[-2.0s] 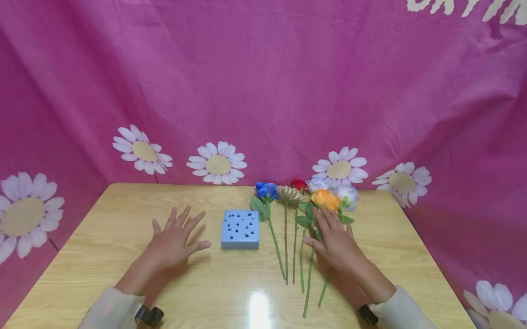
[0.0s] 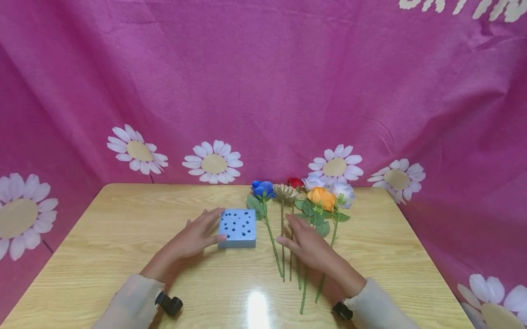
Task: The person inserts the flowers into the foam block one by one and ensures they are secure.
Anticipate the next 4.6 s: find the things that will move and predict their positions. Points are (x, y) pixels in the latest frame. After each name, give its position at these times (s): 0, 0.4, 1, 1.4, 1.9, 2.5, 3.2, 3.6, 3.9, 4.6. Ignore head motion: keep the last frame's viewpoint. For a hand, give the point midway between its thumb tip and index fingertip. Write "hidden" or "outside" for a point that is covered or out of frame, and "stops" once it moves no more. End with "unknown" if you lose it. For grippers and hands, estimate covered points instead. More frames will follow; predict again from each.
right hand: (285, 222) (278, 222) (275, 223) (273, 224) (272, 227) (270, 231) (271, 228) (270, 225) (268, 224) (265, 226)

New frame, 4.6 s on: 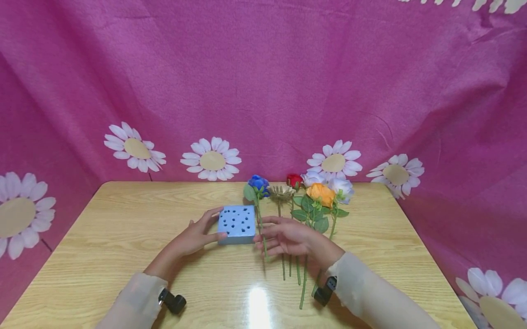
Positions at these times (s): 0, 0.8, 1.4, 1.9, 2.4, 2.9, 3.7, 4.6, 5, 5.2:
blue rose: (258, 192) (260, 189) (259, 174) (260, 161) (255, 151) (252, 143) (247, 134) (236, 134) (230, 139) (229, 141)
right hand: (264, 223) (264, 228) (261, 223) (259, 216) (254, 210) (247, 202) (239, 189) (230, 186) (228, 189) (227, 191)

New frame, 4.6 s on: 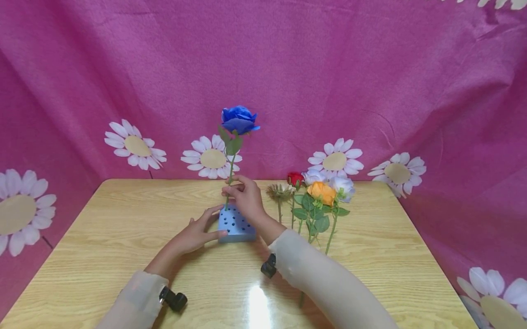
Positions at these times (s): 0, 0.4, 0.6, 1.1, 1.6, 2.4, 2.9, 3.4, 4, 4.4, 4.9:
blue rose: (236, 133) (231, 137) (230, 139) (227, 144) (226, 148) stops
right hand: (230, 184) (228, 187) (228, 189) (227, 191) (227, 193) (228, 195) (228, 194) (234, 194) (243, 197) (250, 199) (256, 203)

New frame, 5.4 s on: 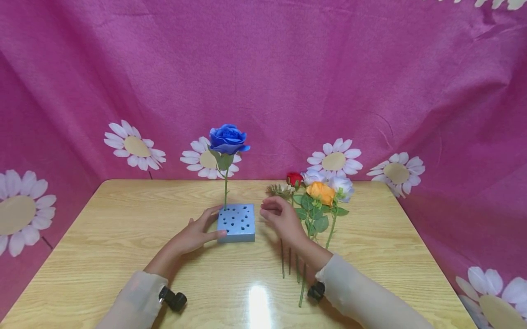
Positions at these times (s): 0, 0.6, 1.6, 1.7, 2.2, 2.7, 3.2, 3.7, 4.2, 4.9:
right hand: (265, 205) (275, 210) (285, 221) (284, 222) (282, 226) (281, 228) (282, 228) (286, 225) (282, 220) (276, 223)

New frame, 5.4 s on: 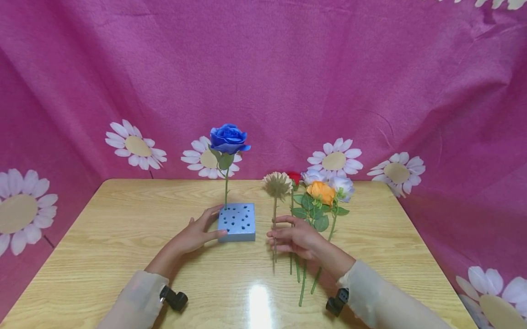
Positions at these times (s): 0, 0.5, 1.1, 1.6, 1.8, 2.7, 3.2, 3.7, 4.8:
beige gerbera daisy: (276, 188) (274, 185) (271, 174) (267, 163) (265, 158) (259, 139) (255, 130) (257, 127) (250, 135)
right hand: (276, 223) (274, 224) (272, 220) (265, 212) (263, 209) (254, 196) (249, 189) (246, 185) (239, 188)

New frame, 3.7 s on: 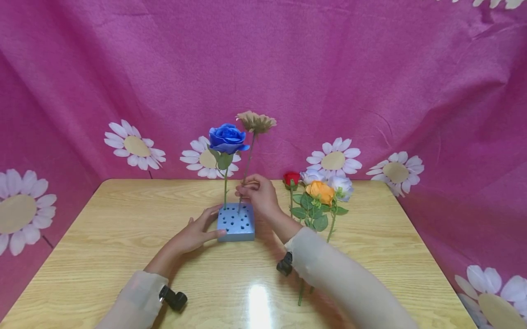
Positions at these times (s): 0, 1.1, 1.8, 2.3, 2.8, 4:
beige gerbera daisy: (256, 127) (249, 135) (243, 148) stops
right hand: (245, 185) (238, 188) (235, 198) (235, 198) (236, 196) (254, 200)

